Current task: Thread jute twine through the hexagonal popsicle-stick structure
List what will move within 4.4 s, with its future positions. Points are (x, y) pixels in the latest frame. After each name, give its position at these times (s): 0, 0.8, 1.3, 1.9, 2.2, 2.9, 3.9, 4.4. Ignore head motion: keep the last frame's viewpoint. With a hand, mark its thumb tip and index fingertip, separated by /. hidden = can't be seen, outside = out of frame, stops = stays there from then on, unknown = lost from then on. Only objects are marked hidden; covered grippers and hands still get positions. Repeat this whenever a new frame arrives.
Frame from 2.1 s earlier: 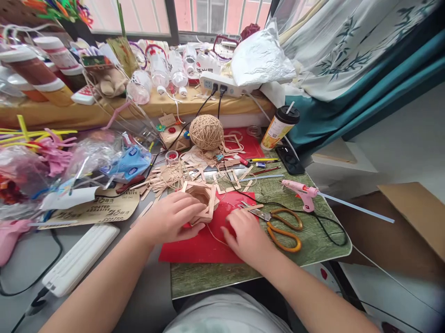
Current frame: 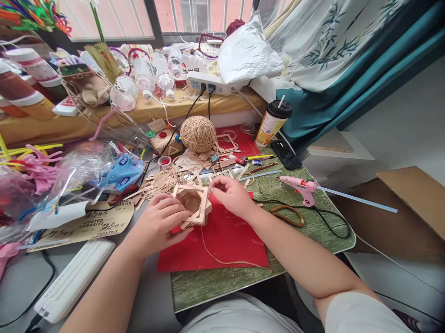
hexagonal popsicle-stick structure: (193, 203) (189, 201) (189, 201) (186, 197) (192, 201) (196, 213) (190, 214) (196, 216)
length of jute twine: (214, 258) (207, 238) (207, 243) (214, 237) (220, 238) (227, 264) (224, 266) (222, 265)
left hand: (190, 225)/(192, 218) (193, 220)/(192, 210) (196, 218)/(194, 210) (188, 212)/(184, 204) (190, 222)/(192, 212) (169, 218)/(175, 196) (163, 202)/(166, 202) (186, 214)/(186, 202)
right hand: (211, 189)/(210, 190) (213, 251)/(213, 251) (216, 266)/(217, 270) (230, 263)/(224, 265) (240, 262)/(236, 265) (213, 202)/(214, 185) (201, 194)/(205, 195) (200, 193)/(210, 196)

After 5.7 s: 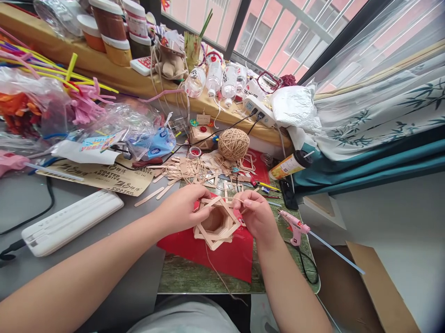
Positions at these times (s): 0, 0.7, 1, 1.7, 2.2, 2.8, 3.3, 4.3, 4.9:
left hand: (209, 208)/(208, 206) (210, 206)/(212, 204) (208, 207)/(212, 204) (209, 208)/(208, 209) (218, 210)/(220, 203) (220, 206)/(219, 204) (220, 205)/(221, 204) (218, 204)/(215, 205) (220, 207)/(211, 211)
right hand: (243, 202)/(245, 208) (232, 204)/(228, 201) (235, 194)/(235, 188) (235, 198)/(239, 196) (230, 199)/(233, 194) (230, 205)/(237, 191) (229, 203)/(226, 192) (234, 199)/(229, 199) (240, 213)/(241, 210)

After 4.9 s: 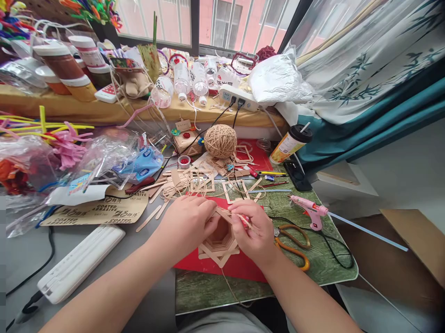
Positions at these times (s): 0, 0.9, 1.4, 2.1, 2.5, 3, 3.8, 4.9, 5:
hexagonal popsicle-stick structure: (219, 237) (215, 227) (211, 218) (211, 220) (213, 222) (212, 224) (214, 223) (215, 221) (215, 220)
length of jute twine: (229, 285) (230, 283) (223, 249) (235, 292) (231, 287) (226, 280) stops
left hand: (214, 215)/(206, 221) (211, 212)/(209, 209) (202, 201)/(200, 202) (210, 205)/(206, 201) (210, 203)/(211, 193) (213, 204)/(215, 204) (213, 203)/(213, 200) (229, 237)/(228, 211) (228, 237)/(228, 209)
right hand: (235, 218)/(232, 215) (230, 259)/(235, 262) (227, 256)/(226, 260) (233, 204)/(226, 200) (239, 208)/(224, 195) (222, 221)/(213, 203) (228, 181)/(232, 176) (238, 232)/(234, 235) (242, 238)/(237, 242)

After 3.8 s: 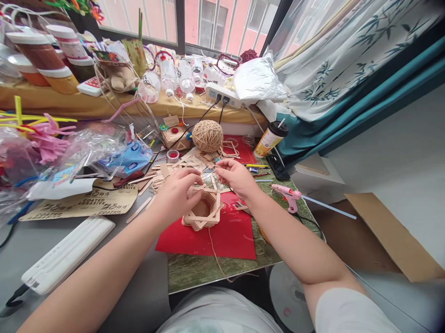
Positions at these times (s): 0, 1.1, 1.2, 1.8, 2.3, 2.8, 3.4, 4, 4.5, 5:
length of jute twine: (215, 254) (211, 251) (211, 251) (218, 252) (225, 249) (242, 241) (226, 244) (226, 242) (225, 246) (219, 248)
left hand: (201, 190)/(201, 188) (216, 219)/(215, 197) (216, 219)/(215, 196) (217, 219)/(216, 195) (217, 219)/(213, 195) (216, 218)/(217, 197) (215, 217)/(216, 197) (218, 216)/(213, 204) (216, 218)/(215, 209) (214, 216)/(212, 209)
right hand: (215, 170)/(218, 166) (224, 213)/(220, 216) (227, 217)/(222, 220) (228, 199)/(228, 203) (234, 216)/(236, 236) (237, 208)/(239, 222) (222, 214)/(216, 207) (250, 178)/(240, 187) (231, 195)/(232, 198) (226, 218)/(218, 201)

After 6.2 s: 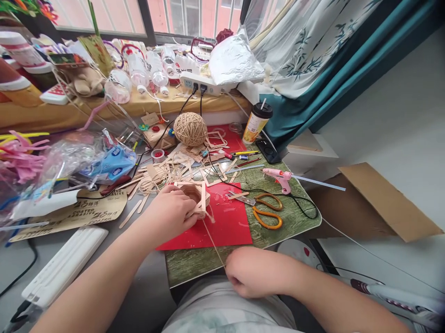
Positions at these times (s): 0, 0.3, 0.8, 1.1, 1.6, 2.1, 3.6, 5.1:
length of jute twine: (215, 246) (226, 247) (226, 247) (226, 246) (208, 226) (201, 228) (207, 228) (204, 233)
left hand: (199, 214)/(186, 219) (199, 214)/(185, 219) (197, 215)/(184, 219) (196, 214)/(185, 219) (197, 214)/(187, 218) (198, 207)/(188, 213) (191, 209)/(183, 210) (193, 209)/(191, 211)
right hand: (240, 286)/(240, 292) (268, 294)/(266, 290) (212, 196)/(207, 198) (207, 188)/(204, 186) (212, 231)/(213, 233) (205, 239)/(207, 244) (214, 238)/(216, 243) (208, 251)/(212, 254)

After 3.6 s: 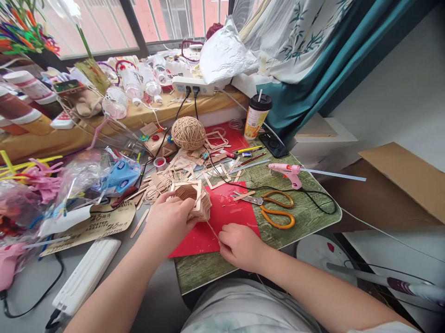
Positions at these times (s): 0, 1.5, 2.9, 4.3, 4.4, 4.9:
hexagonal popsicle-stick structure: (191, 200) (195, 200) (196, 200) (197, 201) (197, 200) (201, 201)
length of jute twine: (214, 232) (212, 237) stops
left hand: (195, 215)/(187, 217) (198, 215)/(196, 217) (202, 213)/(194, 215) (201, 215)/(193, 215) (202, 215)/(192, 215) (204, 214)/(202, 207)
right hand: (222, 242)/(224, 248) (217, 255)/(222, 259) (215, 272)/(221, 269) (215, 276)/(219, 273) (213, 274)/(218, 271) (215, 270)/(225, 271)

